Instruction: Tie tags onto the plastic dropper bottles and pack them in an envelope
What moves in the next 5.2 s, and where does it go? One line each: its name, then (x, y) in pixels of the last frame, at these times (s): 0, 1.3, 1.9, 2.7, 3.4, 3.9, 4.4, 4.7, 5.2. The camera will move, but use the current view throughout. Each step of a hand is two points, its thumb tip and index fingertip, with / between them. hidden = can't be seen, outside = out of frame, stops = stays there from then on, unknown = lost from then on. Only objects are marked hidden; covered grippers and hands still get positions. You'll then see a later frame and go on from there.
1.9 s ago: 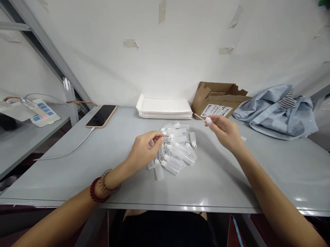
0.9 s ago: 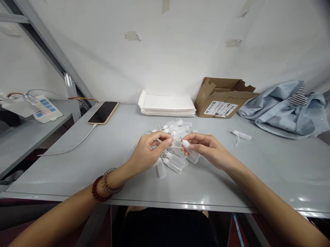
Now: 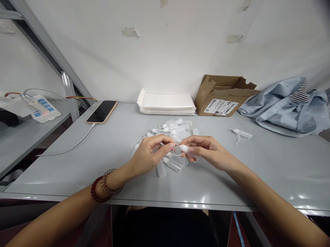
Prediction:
translucent dropper bottle with white cap: (188, 150) (192, 153) (192, 154) (193, 135) (193, 136) (193, 136) hidden hidden hidden
translucent dropper bottle with white cap: (243, 134) (243, 134) (243, 134) (243, 134) (239, 133) (219, 120) (196, 134) (191, 139) (185, 144)
left hand: (174, 145)/(177, 149) (175, 155)/(179, 159) (175, 156)/(179, 160) (172, 149)/(176, 135) (171, 148)/(175, 134) (172, 148)/(174, 133) (182, 152)/(186, 146) (185, 158)/(186, 165) (173, 147)/(171, 148)
right hand: (186, 149)/(180, 148) (184, 155)/(186, 154) (182, 156)/(184, 155) (197, 128)/(197, 124) (239, 133)/(236, 133) (217, 125)/(218, 127) (194, 135)/(195, 134) (191, 138)/(191, 139) (191, 143)/(188, 146)

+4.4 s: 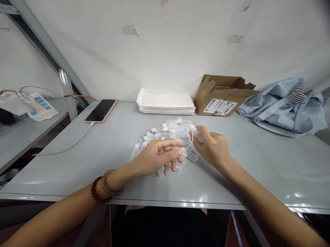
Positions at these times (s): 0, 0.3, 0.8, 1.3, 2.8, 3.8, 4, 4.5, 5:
translucent dropper bottle with white cap: (196, 134) (191, 138) (185, 143) (184, 147) (185, 149) (184, 151) (185, 150) (186, 149) (198, 143)
left hand: (182, 151)/(186, 146) (185, 158)/(186, 164) (173, 146)/(171, 147) (173, 148)/(177, 146) (174, 152)/(179, 151) (175, 152)/(174, 156) (176, 153)/(177, 155) (173, 150)/(176, 151) (161, 139)/(166, 141)
right hand: (194, 134)/(195, 134) (191, 138)/(190, 139) (191, 143)/(188, 145) (190, 144)/(188, 146) (196, 142)/(184, 139) (193, 144)/(185, 145) (194, 144)/(185, 144) (193, 144)/(185, 144) (192, 140)/(187, 134)

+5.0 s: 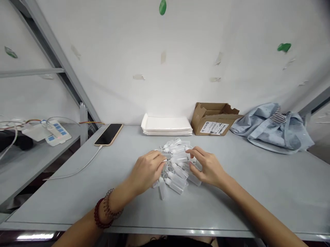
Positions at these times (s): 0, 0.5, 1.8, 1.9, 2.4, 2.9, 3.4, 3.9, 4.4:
white bubble envelope: (167, 123) (167, 123) (183, 141) (184, 141) (187, 158) (196, 150) (206, 142) (203, 145) (203, 148)
left hand: (164, 161)/(168, 162) (144, 151)/(151, 156) (155, 149)/(158, 149) (156, 151)/(159, 149) (168, 167)/(168, 166) (164, 154)/(161, 157) (165, 162)/(168, 159) (166, 161)/(168, 164) (161, 151)/(162, 153)
right hand: (191, 161)/(187, 155) (185, 139)/(184, 139) (187, 152)/(176, 144) (187, 153)/(176, 143) (178, 167)/(176, 141) (193, 151)/(184, 139) (201, 145)/(199, 134) (199, 147)/(194, 137) (200, 148)/(192, 139)

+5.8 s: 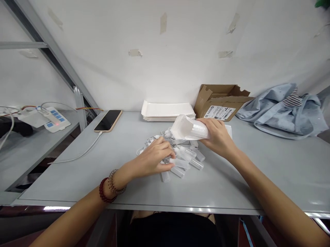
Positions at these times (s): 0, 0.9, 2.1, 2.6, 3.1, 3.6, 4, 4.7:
white bubble envelope: (201, 130) (200, 133) (199, 125) (198, 129) (201, 131) (198, 138) (198, 140) (198, 140)
translucent dropper bottle with white cap: (179, 163) (175, 147) hidden hidden hidden hidden hidden hidden
translucent dropper bottle with white cap: hidden (182, 156) (182, 156) (184, 158) (183, 149) (170, 136) hidden hidden
left hand: (173, 163)/(174, 161) (166, 150)/(166, 147) (170, 151)/(176, 147) (173, 155)/(175, 154) (167, 146)/(171, 146) (157, 137)/(161, 138) (165, 142)/(170, 140) (166, 146)/(174, 149)
right hand: (199, 134)/(195, 123) (198, 136)/(192, 125) (200, 131)/(200, 118) (198, 134)/(196, 122) (198, 134)/(195, 124) (196, 138)/(189, 129) (195, 141)/(185, 131) (194, 141)/(183, 132)

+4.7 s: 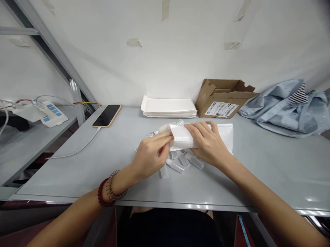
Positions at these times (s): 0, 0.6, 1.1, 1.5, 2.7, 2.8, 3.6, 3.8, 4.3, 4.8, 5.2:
white bubble envelope: (200, 137) (194, 136) (191, 141) (196, 142) (229, 129) (229, 128) (224, 125) stops
left hand: (167, 142)/(174, 145) (165, 133)/(164, 128) (168, 134)/(168, 145) (170, 146)/(181, 142) (163, 137)/(167, 128) (163, 137)/(167, 128) (161, 137)/(165, 126) (162, 137)/(167, 127) (161, 136)/(165, 127) (159, 134)/(162, 124) (157, 132)/(159, 121)
right hand: (195, 138)/(184, 128) (194, 137)/(185, 125) (186, 146)/(172, 138) (188, 145)/(179, 143) (209, 123)/(215, 124) (207, 122)/(210, 124) (190, 127)/(192, 129) (189, 133)/(192, 130) (171, 116)/(169, 101) (169, 110)/(169, 109) (168, 110)/(170, 109)

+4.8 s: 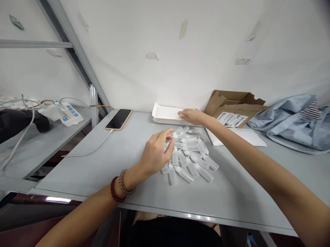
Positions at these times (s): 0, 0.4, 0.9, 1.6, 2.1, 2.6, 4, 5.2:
white bubble envelope: (177, 113) (178, 112) (174, 107) (178, 114) (174, 127) (216, 131) (208, 140) (197, 148)
translucent dropper bottle with white cap: hidden hidden (156, 158) (156, 158) (156, 158) hidden (149, 160) (179, 145)
left hand: (172, 140)/(175, 132) (169, 139)/(172, 128) (159, 128)/(155, 116) (166, 134)/(165, 124) (164, 132)/(160, 135) (159, 161)/(168, 163) (153, 156)/(152, 151) (177, 149)/(179, 146)
right hand: (178, 118)/(178, 116) (178, 117)/(179, 117) (182, 112)/(177, 108) (177, 125)/(168, 106) (178, 126)/(170, 108) (218, 134)/(222, 116) (204, 144)/(203, 126) (193, 156)/(188, 135)

